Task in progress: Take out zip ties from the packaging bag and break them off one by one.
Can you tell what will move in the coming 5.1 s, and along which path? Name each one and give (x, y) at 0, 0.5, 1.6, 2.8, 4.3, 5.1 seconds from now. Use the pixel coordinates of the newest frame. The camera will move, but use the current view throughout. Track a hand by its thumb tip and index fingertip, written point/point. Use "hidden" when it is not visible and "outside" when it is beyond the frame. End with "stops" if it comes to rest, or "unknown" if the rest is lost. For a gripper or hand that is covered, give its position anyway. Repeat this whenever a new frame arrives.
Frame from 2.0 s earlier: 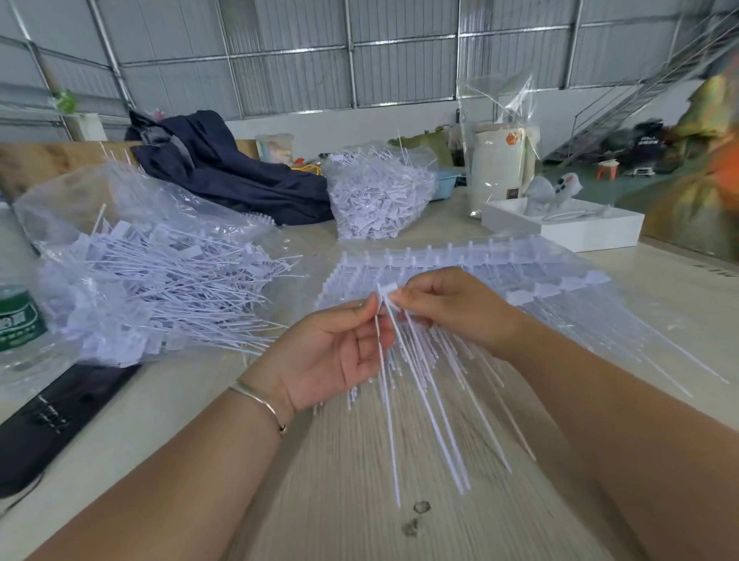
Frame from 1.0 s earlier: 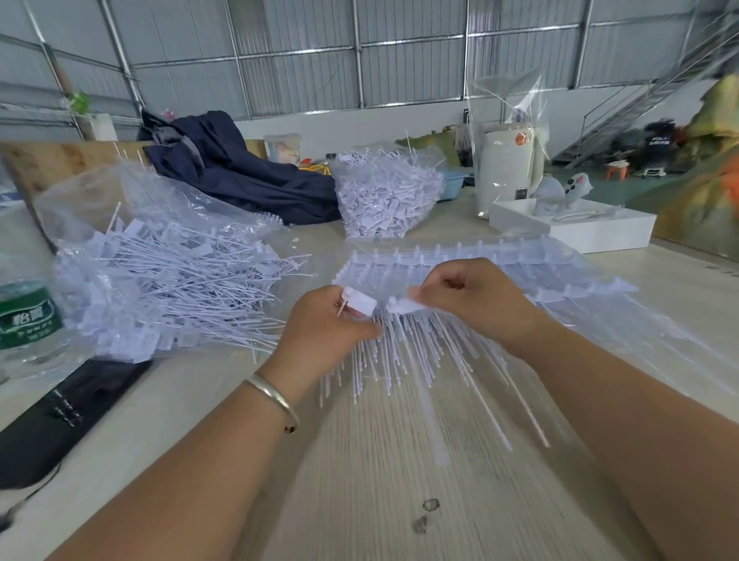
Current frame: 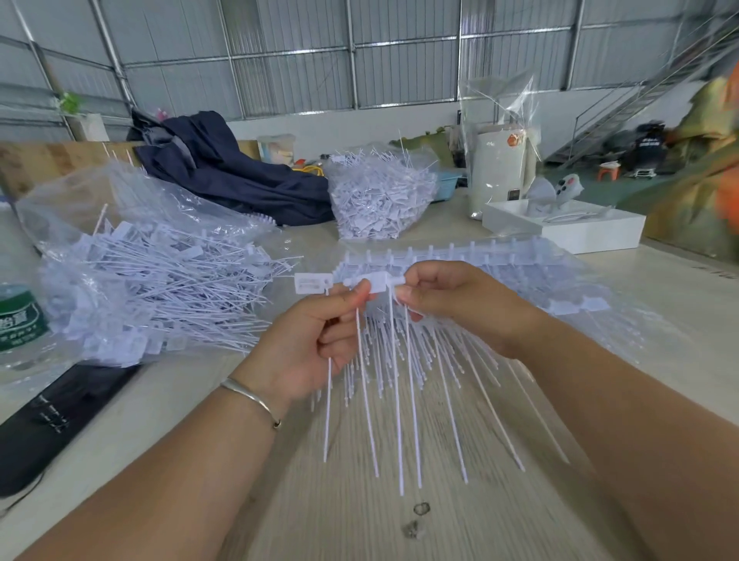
connected strip of white zip ties: (468, 330) (482, 338) (480, 343) (471, 340) (462, 352) (455, 339)
bunch of separate white zip ties: (328, 347) (332, 349) (323, 342) (338, 345) (329, 354) (343, 347)
left hand: (370, 291)/(361, 298) (367, 286)/(351, 300) (386, 311)/(378, 318) (387, 295)/(381, 310) (385, 309)/(373, 319) (385, 281)/(387, 299)
right hand: (389, 292)/(402, 308) (400, 296)/(406, 294) (401, 322)/(399, 312) (396, 299)/(408, 304) (398, 312)/(407, 308) (392, 293)/(407, 299)

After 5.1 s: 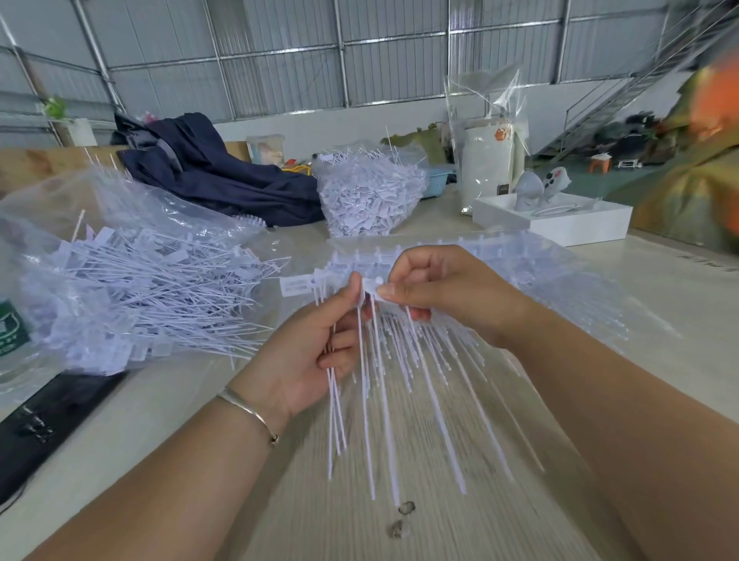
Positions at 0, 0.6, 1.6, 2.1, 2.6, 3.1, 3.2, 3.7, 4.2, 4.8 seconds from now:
connected strip of white zip ties: (439, 335) (446, 342) (441, 335) (428, 346) (427, 336) (459, 342) (476, 334) (449, 333) (432, 338) (427, 345)
bunch of separate white zip ties: (327, 347) (314, 345) (317, 348) (316, 348) (319, 349) (315, 346) (291, 344) (324, 347) (320, 346) (314, 346)
left hand: (367, 280)/(371, 297) (373, 307)/(355, 313) (349, 286)/(346, 321) (371, 320)/(356, 318) (371, 312)/(367, 317) (366, 331)/(341, 326) (341, 314)/(323, 318) (364, 297)/(350, 314) (359, 297)/(360, 315) (367, 309)/(357, 310)
right hand: (373, 291)/(390, 298) (391, 303)/(382, 294) (402, 294)/(398, 290) (380, 309)/(387, 304) (393, 297)/(382, 300) (399, 316)/(386, 318) (413, 303)/(402, 304) (421, 287)/(400, 289) (404, 314)/(375, 305) (381, 304)/(385, 301)

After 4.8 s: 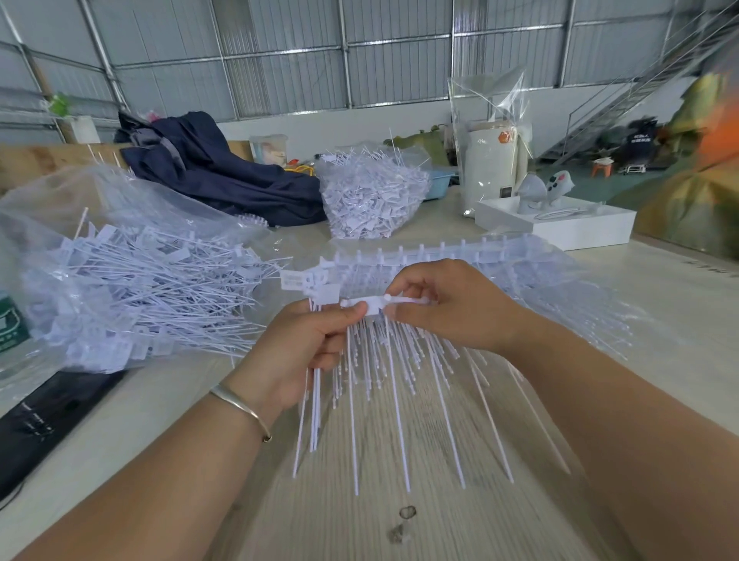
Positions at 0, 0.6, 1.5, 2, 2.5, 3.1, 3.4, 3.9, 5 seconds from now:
connected strip of white zip ties: (430, 347) (426, 341) (478, 337) (442, 340) (435, 353) (410, 345) (410, 346) (411, 347) (472, 344)
left hand: (369, 310)/(359, 311) (373, 308)/(369, 314) (365, 338)/(349, 328) (367, 299)/(356, 319) (385, 302)/(374, 316) (357, 314)/(346, 318) (365, 314)/(368, 324) (373, 320)/(358, 325) (352, 332)/(341, 328)
right hand: (383, 306)/(387, 303) (386, 292)/(381, 295) (409, 313)/(408, 317) (418, 295)/(401, 294) (401, 317)/(379, 314) (390, 300)/(397, 305) (387, 303)/(381, 302) (386, 312)/(382, 310) (408, 319)/(404, 316)

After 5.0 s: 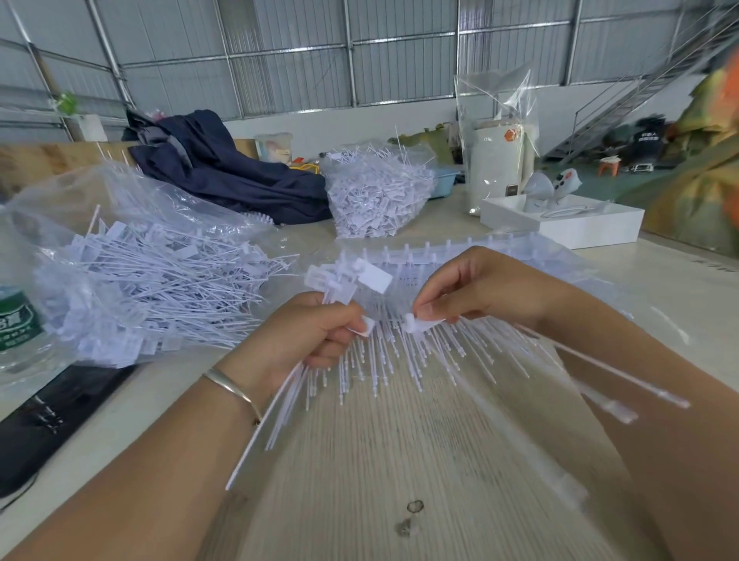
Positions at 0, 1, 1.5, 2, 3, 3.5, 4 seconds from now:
connected strip of white zip ties: (479, 341) (417, 344) (403, 344) (404, 346) (437, 340) (398, 343) (395, 330)
left hand: (359, 329)/(349, 324) (399, 314)/(367, 320) (379, 310)/(370, 312) (383, 308)/(366, 319) (378, 327)/(360, 329) (384, 292)/(372, 321) (378, 301)/(375, 317)
right hand: (415, 316)/(411, 313) (397, 315)/(383, 301) (408, 303)/(394, 300) (409, 304)/(399, 302) (440, 308)/(414, 306) (405, 324)/(390, 309) (403, 292)/(389, 285)

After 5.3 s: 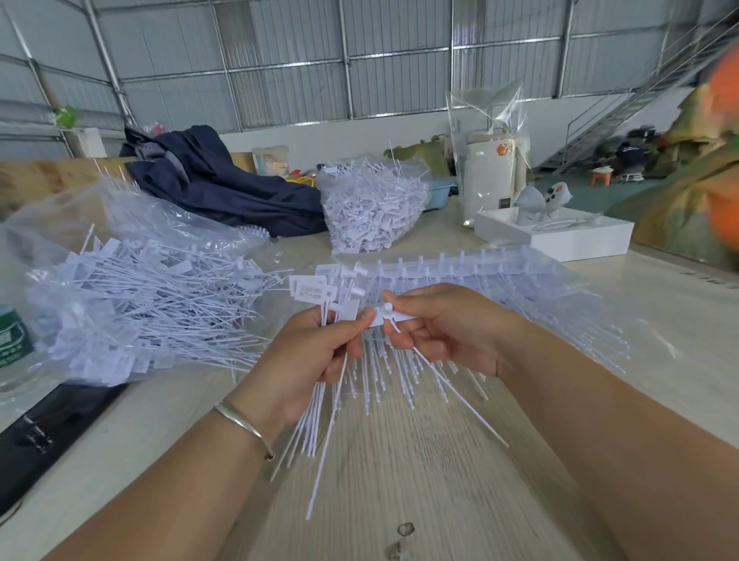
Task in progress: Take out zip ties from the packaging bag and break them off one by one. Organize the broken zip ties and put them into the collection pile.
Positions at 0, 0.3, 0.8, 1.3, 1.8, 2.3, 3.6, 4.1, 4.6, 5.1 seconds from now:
connected strip of white zip ties: (390, 333) (391, 324) (425, 328) (464, 312) (437, 321) (383, 291) hidden hidden hidden hidden
bunch of separate white zip ties: (323, 347) (323, 343) (326, 343) (320, 341) (323, 333) (333, 327) (310, 278) (339, 290) (198, 242) (152, 257)
left hand: (374, 309)/(352, 345) (375, 305)/(348, 346) (384, 313)/(344, 351) (377, 328)/(345, 332) (330, 266)/(361, 324) (385, 301)/(347, 314) (336, 238)/(371, 294) (214, 322)/(208, 325) (55, 252)/(51, 236) (43, 237)/(48, 239)
right hand: (381, 295)/(383, 327) (378, 284)/(397, 326) (386, 291)/(404, 319) (449, 255)/(448, 279) (399, 286)/(398, 296) (384, 277)/(391, 282) (342, 296)/(347, 345) (348, 294)/(385, 332) (215, 253)/(225, 268) (189, 288)/(177, 298)

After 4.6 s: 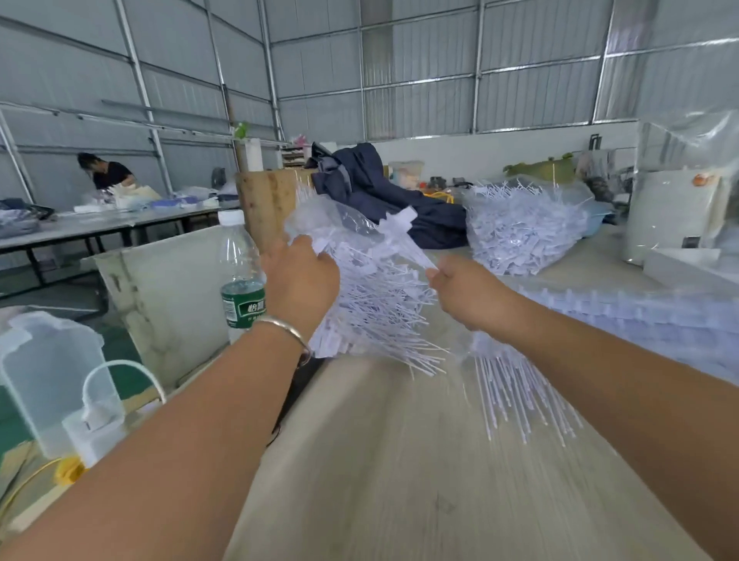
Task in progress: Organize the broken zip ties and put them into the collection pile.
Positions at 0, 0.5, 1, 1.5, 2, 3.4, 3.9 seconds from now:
bunch of separate white zip ties: (418, 254) (359, 260) (396, 259) (433, 279) (414, 273) (384, 284) (393, 265)
left hand: (317, 250)/(309, 236) (305, 236)/(312, 239) (370, 263)/(378, 259) (440, 280)/(438, 289) (402, 274)/(413, 271) (404, 297)/(389, 286) (406, 270)/(378, 264)
right hand: (429, 266)/(436, 280) (380, 290)/(375, 297) (410, 243)/(401, 260) (460, 310)/(467, 286) (449, 276)/(454, 280) (502, 256)/(507, 261) (486, 250)/(477, 231)

